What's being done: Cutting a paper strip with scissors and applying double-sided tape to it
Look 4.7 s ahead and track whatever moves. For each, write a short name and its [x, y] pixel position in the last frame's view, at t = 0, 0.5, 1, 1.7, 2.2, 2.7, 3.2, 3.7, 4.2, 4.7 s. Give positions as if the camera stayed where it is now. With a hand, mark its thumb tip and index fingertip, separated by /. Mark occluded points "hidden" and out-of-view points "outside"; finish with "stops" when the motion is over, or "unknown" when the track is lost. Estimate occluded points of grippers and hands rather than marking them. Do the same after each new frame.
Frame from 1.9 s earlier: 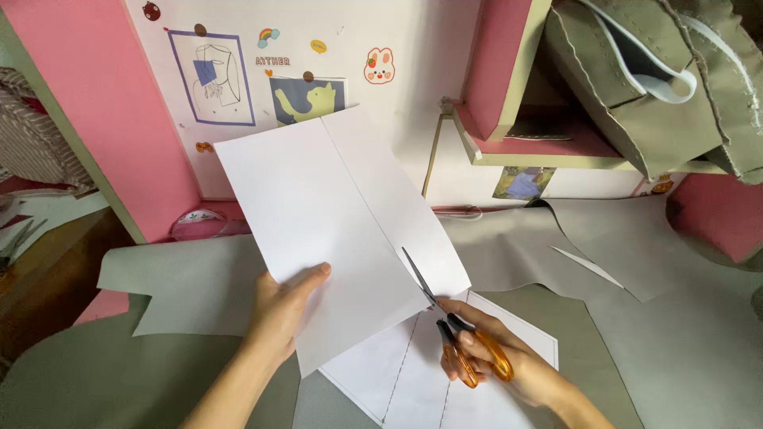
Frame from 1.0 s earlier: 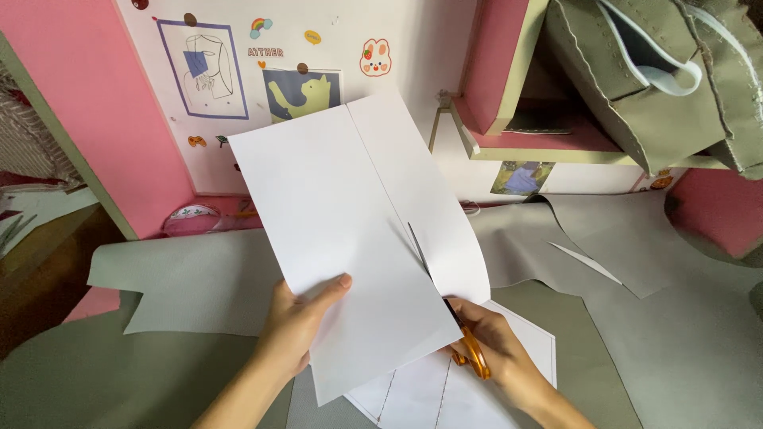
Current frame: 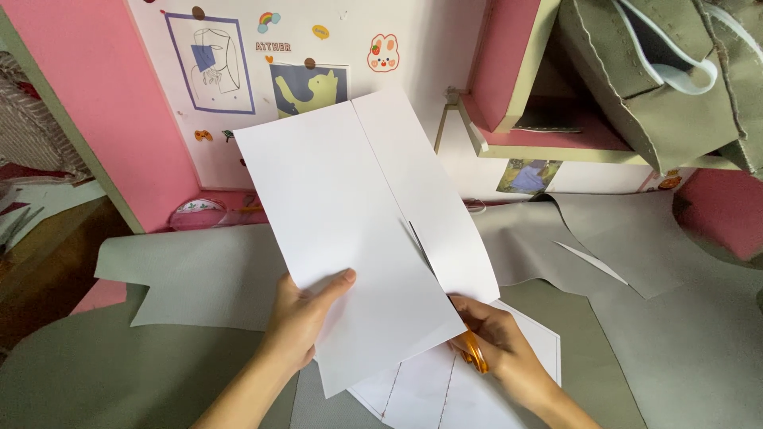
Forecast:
wide white paper sheet: [342, 238] [341, 239] [341, 238] [341, 268] [347, 258] [362, 270] [355, 270] stops
orange-handled scissors: [463, 328] [463, 329] [462, 328] [478, 337] [491, 330] [472, 325] stops
left hand: [353, 275]/[346, 258] [354, 274]/[346, 256] [353, 274]/[348, 258] [286, 241]/[298, 242] [333, 262]/[328, 254] [343, 273]/[337, 246] [338, 273]/[332, 247] [338, 271]/[331, 245] [336, 271]/[330, 250] [334, 270]/[330, 254]
right hand: [446, 335]/[428, 321] [450, 337]/[425, 312] [456, 338]/[426, 314] [458, 338]/[444, 345] [493, 339]/[458, 336] [478, 361]/[443, 342] [468, 344]/[438, 333] [467, 343]/[429, 322] stops

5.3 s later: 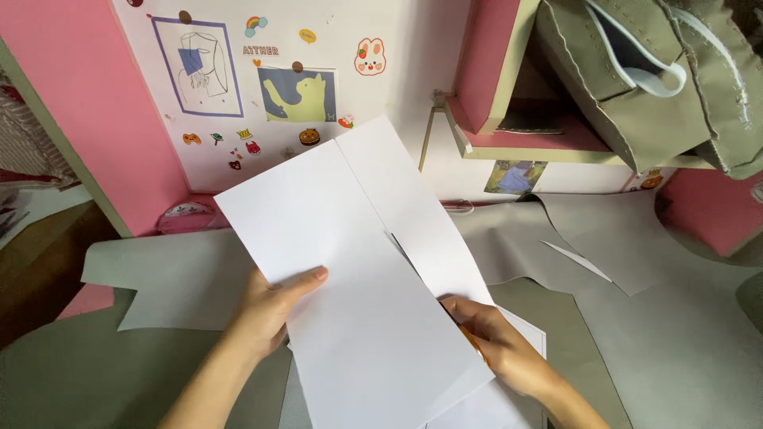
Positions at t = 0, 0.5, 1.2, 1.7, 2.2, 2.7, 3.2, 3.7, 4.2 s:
wide white paper sheet: [348, 284] [362, 292] [360, 292] [363, 290] [364, 300] [365, 295] [379, 305] stops
orange-handled scissors: [463, 328] [457, 320] [453, 319] [452, 311] [449, 309] [455, 307] [458, 314] stops
left hand: [325, 276]/[317, 251] [338, 281]/[329, 259] [337, 279]/[329, 263] [336, 280]/[329, 261] [324, 268]/[316, 253] [326, 268]/[314, 247] [346, 282]/[339, 265] stops
right hand: [450, 334]/[433, 339] [452, 336]/[427, 331] [453, 336]/[420, 325] [440, 330]/[416, 320] [441, 329]/[426, 333] [448, 335]/[436, 333] [446, 328]/[444, 337] [444, 327]/[436, 332] [446, 330]/[427, 328]

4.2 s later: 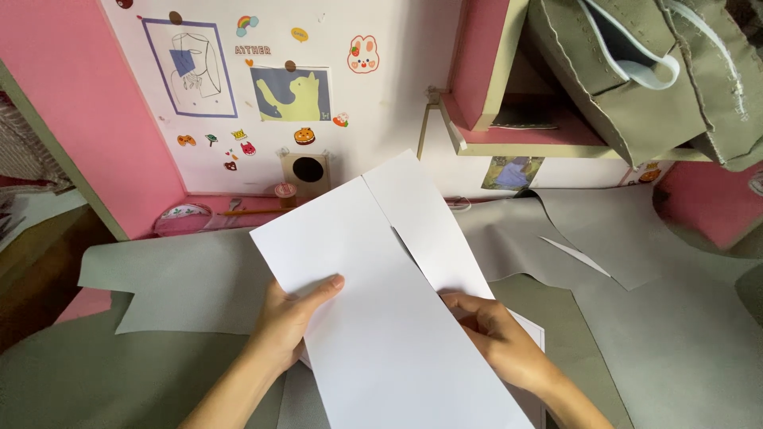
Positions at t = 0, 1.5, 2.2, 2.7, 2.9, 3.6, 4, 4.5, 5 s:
wide white paper sheet: [378, 310] [384, 320] [382, 320] [381, 320] [381, 321] [387, 323] stops
left hand: [341, 283]/[331, 262] [344, 286]/[337, 267] [342, 284]/[334, 267] [341, 283]/[334, 267] [342, 282]/[335, 272] [347, 290]/[346, 269] stops
right hand: [443, 329]/[425, 327] [448, 330]/[453, 337] [443, 329]/[430, 332] [443, 328]/[423, 329] [440, 330]/[422, 325] [444, 326]/[454, 333] [443, 325]/[441, 330] [440, 326]/[436, 329] [441, 328]/[429, 328]

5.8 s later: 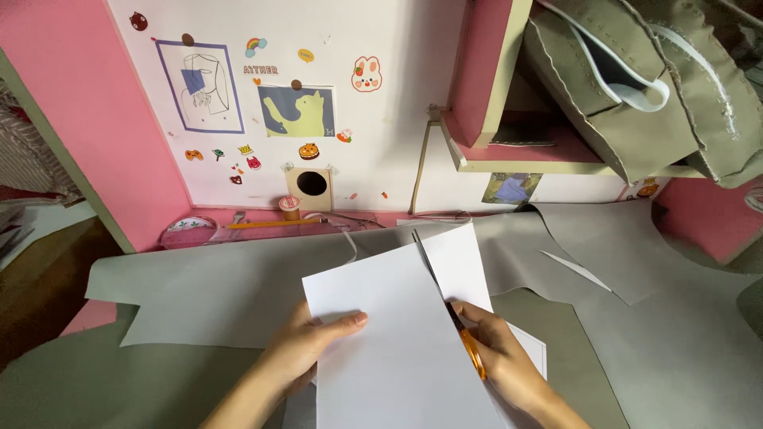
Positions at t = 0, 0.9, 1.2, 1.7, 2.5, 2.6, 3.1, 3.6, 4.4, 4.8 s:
wide white paper sheet: [396, 343] [397, 344] [397, 349] [388, 338] [317, 246] [321, 255] stops
narrow white paper strip: [459, 268] [453, 268] [449, 267] [489, 366] [489, 366] [489, 366] [482, 362] [507, 367] [699, 357] [523, 373]
orange-handled scissors: [457, 319] [453, 318] [455, 321] [463, 295] [514, 283] [514, 291] stops
paper pattern with dashed lines: [532, 348] [532, 348] [532, 348] [532, 348] [532, 348] [532, 348] [411, 374] [422, 368] [605, 315] [605, 315]
left hand: [366, 321]/[365, 301] [364, 318]/[363, 298] [366, 316]/[362, 295] [350, 298]/[348, 285] [325, 276]/[330, 272] [334, 291]/[334, 275] [347, 318]/[332, 274] [363, 329]/[349, 244] [351, 368]/[334, 289] [369, 381]/[364, 329]
right hand: [444, 335]/[428, 332] [442, 329]/[421, 327] [442, 330]/[426, 329] [454, 301]/[447, 306] [536, 289]/[545, 272] [519, 307]/[523, 291] [470, 372]/[494, 334] [507, 359]/[542, 369] [741, 332]/[750, 374] [544, 319]/[526, 331]

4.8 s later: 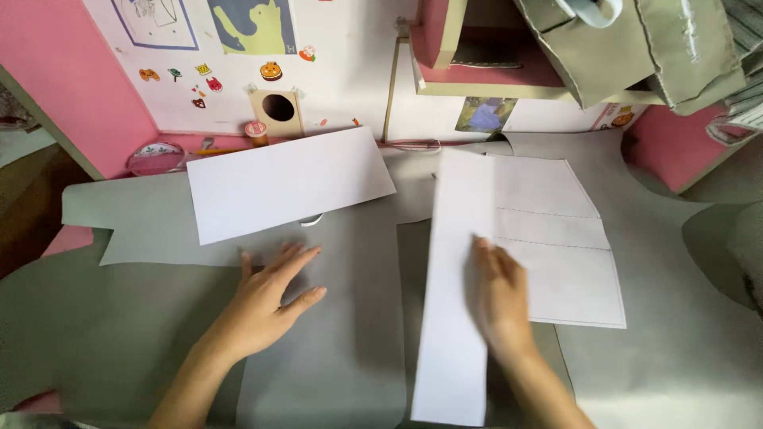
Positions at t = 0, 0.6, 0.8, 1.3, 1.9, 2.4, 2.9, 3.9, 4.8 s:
wide white paper sheet: [291, 182] [291, 182] [291, 182] [291, 182] [278, 117] [275, 155] stops
narrow white paper strip: [459, 286] [365, 317] [362, 313] [361, 306] [365, 282] [367, 281] [366, 285] [367, 286] [488, 254]
left hand: [321, 292]/[320, 250] [350, 319]/[358, 262] [347, 310]/[361, 258] [352, 326]/[363, 265] [350, 224]/[339, 186] [365, 305]/[377, 229] [364, 307]/[378, 228] [390, 254]/[384, 198] [290, 310]/[294, 269]
right hand: [482, 240]/[465, 252] [354, 320]/[359, 280] [340, 389]/[348, 305] [360, 427]/[345, 347] [380, 374]/[360, 356] [387, 363]/[371, 344] [376, 389]/[363, 374] [383, 377]/[368, 369] [544, 336]/[546, 326]

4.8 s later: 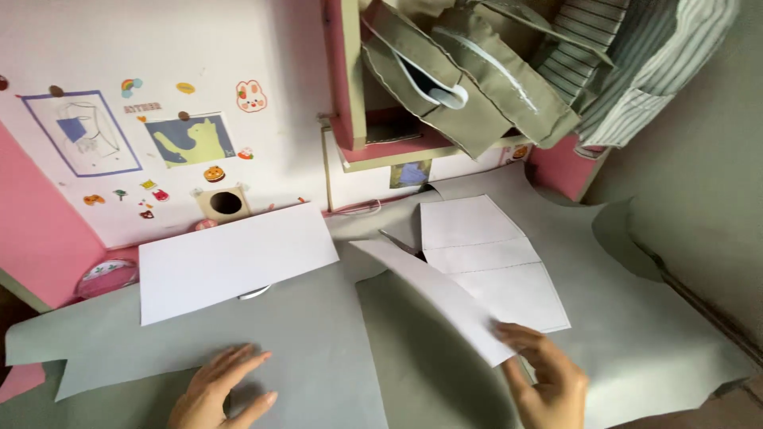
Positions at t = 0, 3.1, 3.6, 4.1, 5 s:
narrow white paper strip: [439, 292] [330, 312] stops
light gray fabric sheet with notched end: [268, 328] [268, 328] [234, 327] [236, 328] [274, 344]
left hand: [270, 397]/[268, 354] [141, 265]/[148, 275] [140, 263]/[158, 255] [168, 259]/[172, 256] [227, 310]/[241, 298]
right hand: [501, 353]/[499, 343] [355, 395]/[343, 384] [347, 381]/[355, 360] [376, 383]/[361, 363] [445, 303]/[439, 291]

